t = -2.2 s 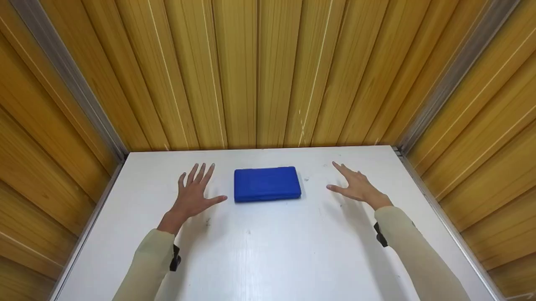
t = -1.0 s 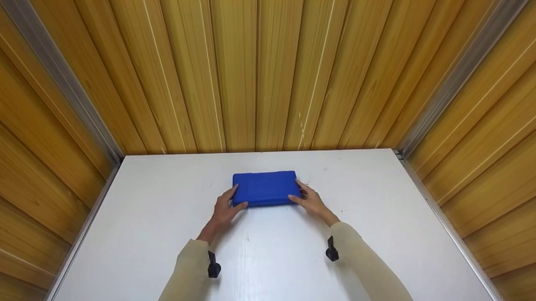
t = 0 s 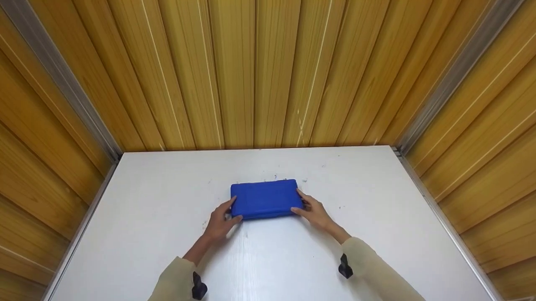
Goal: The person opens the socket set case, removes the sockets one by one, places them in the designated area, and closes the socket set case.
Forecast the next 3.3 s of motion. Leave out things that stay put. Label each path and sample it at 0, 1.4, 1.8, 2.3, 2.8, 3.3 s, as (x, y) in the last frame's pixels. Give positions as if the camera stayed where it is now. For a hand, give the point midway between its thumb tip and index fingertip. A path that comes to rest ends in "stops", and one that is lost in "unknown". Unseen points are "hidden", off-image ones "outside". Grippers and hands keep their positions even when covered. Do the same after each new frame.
right hand: (300, 201) (301, 198) (288, 198) (280, 196) (280, 197) (281, 205)

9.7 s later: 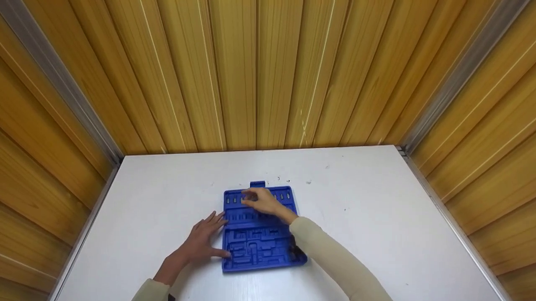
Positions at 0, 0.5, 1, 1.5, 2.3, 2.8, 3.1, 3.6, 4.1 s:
small metal bit socket: (229, 201) (229, 201) (226, 198) (226, 198) (241, 202) (270, 198) (288, 197) (301, 198) (305, 203)
right hand: (246, 200) (233, 202) (231, 203) (229, 205) (246, 209) (275, 200) (291, 201) (303, 201) (308, 205)

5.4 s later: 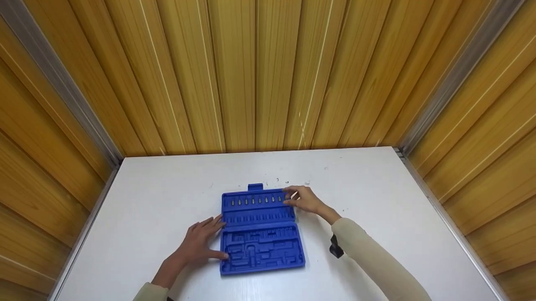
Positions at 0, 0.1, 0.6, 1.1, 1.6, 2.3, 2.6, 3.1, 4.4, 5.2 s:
small metal bit socket: (233, 203) (233, 203) (233, 203) (233, 203) (233, 199) (233, 201) (235, 202) (261, 199) (306, 198) (307, 202)
right hand: (288, 199) (279, 200) (245, 201) (239, 202) (237, 203) (237, 206) (239, 208) (264, 202) (309, 201) (311, 207)

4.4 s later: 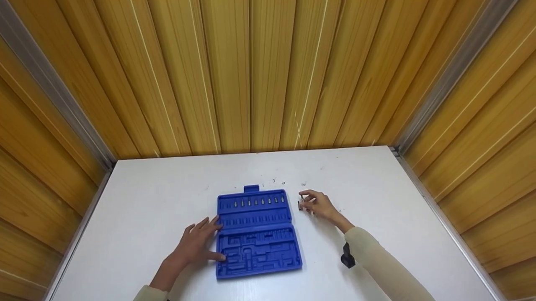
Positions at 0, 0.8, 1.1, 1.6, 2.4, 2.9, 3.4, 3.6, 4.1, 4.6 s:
small metal bit socket: (236, 204) (236, 204) (236, 204) (236, 204) (236, 204) (236, 204) (236, 203) (236, 203) (236, 201) (261, 195)
right hand: (305, 202) (307, 208) (309, 204) (295, 199) (241, 205) (241, 203) (239, 205) (238, 205) (240, 207) (264, 199)

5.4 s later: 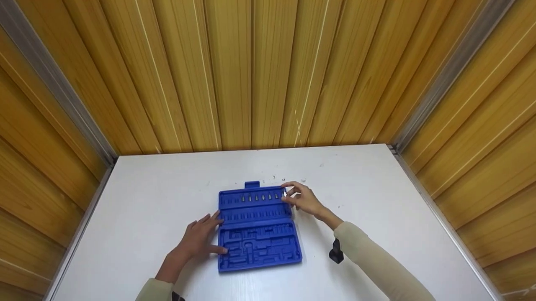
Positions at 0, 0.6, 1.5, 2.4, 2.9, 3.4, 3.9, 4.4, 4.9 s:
small metal bit socket: (285, 192) (300, 193) (312, 195) (311, 200) stops
right hand: (287, 196) (302, 196) (316, 199) (314, 203) (315, 202) (298, 194) (262, 199) (248, 197) (246, 199)

